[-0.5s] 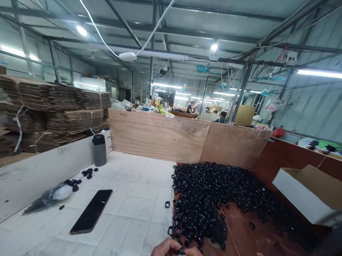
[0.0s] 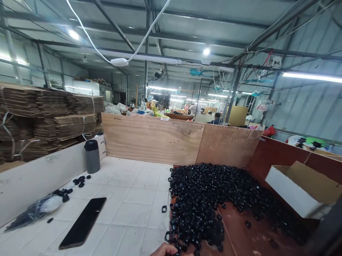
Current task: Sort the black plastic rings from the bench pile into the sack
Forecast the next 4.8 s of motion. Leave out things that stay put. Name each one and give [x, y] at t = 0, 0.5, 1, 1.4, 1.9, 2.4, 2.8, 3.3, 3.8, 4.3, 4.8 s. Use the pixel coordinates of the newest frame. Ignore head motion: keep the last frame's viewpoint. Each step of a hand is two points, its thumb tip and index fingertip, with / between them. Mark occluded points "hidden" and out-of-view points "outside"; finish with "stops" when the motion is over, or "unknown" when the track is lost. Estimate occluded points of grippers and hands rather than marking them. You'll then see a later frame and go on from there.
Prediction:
black plastic ring: hidden hidden hidden hidden hidden [177, 253] outside [175, 254] outside outside outside
black plastic ring: hidden hidden [199, 252] [199, 252] [199, 252] [193, 255] outside outside outside hidden hidden

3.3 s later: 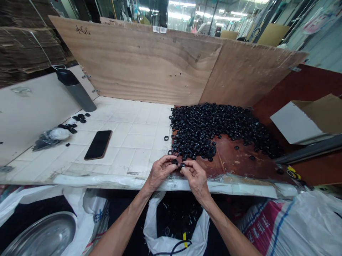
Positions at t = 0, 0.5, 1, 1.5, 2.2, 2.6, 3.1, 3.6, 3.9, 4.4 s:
black plastic ring: [175, 162] [179, 165] [179, 167] [179, 167] [180, 166] [181, 167] [180, 178] hidden hidden hidden
black plastic ring: [170, 152] [170, 152] [170, 152] [170, 152] [170, 152] [170, 152] [170, 152] [170, 152] [170, 155] [174, 165]
left hand: [177, 166]/[176, 160] [178, 169]/[177, 166] [181, 171]/[180, 164] [181, 171]/[180, 165] [181, 170]/[181, 164] [182, 171]/[181, 166] [180, 182]/[181, 175] [170, 165]/[172, 158] [170, 158]/[173, 155] [176, 168]/[177, 162]
right hand: [183, 168]/[183, 165] [182, 169]/[182, 165] [183, 167]/[182, 169] [184, 166]/[181, 172] [184, 169]/[183, 174] [185, 171]/[182, 168] [184, 180]/[182, 180] [187, 171]/[181, 165] [183, 171]/[179, 169] [180, 168]/[178, 163]

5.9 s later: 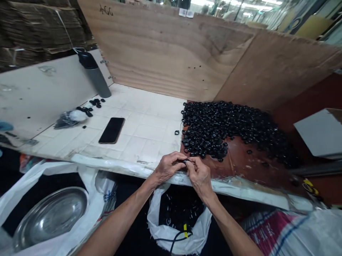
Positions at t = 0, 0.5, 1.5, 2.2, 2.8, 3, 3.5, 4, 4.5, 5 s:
black plastic ring: hidden hidden hidden hidden [183, 150] [183, 152] [184, 156] stops
left hand: [187, 164]/[189, 160] [180, 163]/[179, 162] unknown
right hand: [189, 161]/[186, 161] [178, 162]/[177, 158] [185, 164]/[183, 162] [186, 165]/[185, 169] [189, 157]/[187, 153] [189, 157]/[187, 154] [187, 160]/[189, 155] [193, 158]/[193, 154] [192, 160]/[192, 156] [191, 159]/[190, 154]

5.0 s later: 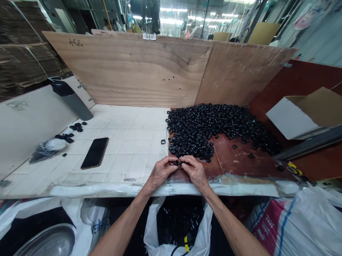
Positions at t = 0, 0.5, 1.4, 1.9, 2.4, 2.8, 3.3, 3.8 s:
left hand: [178, 166]/[178, 160] [179, 167]/[178, 162] [180, 170]/[182, 166] [183, 170]/[182, 166] [183, 166]/[183, 162] [180, 168]/[184, 165] [174, 156]/[166, 142] [179, 174]/[176, 154]
right hand: [182, 165]/[181, 160] [183, 164]/[179, 158] [184, 164]/[183, 170] unknown

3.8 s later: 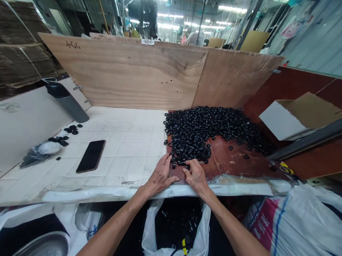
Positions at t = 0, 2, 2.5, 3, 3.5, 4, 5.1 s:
black plastic ring: [187, 166] [173, 171] [175, 168] [177, 172] stops
left hand: [177, 176]/[173, 156] [175, 176]/[174, 173] [176, 173]/[177, 167] [177, 176]/[178, 171] stops
right hand: [186, 169]/[184, 165] [175, 175]/[174, 174] unknown

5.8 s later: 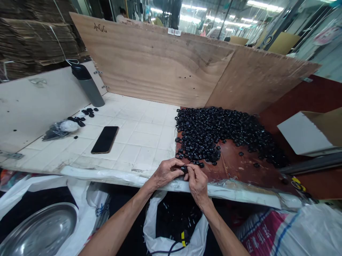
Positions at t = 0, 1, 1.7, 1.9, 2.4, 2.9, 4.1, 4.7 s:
left hand: [183, 172]/[185, 166] [184, 171]/[185, 166] [184, 172]/[185, 167] [184, 171]/[185, 166] [184, 172]/[185, 168] [180, 179]/[180, 178] [184, 168]/[186, 163] [189, 171]/[190, 167]
right hand: [190, 169]/[186, 167] [186, 172]/[185, 168] [187, 168]/[185, 174] [188, 169]/[185, 172] [186, 170]/[184, 169] [189, 173]/[189, 174] [192, 170]/[193, 165] [192, 170]/[192, 167]

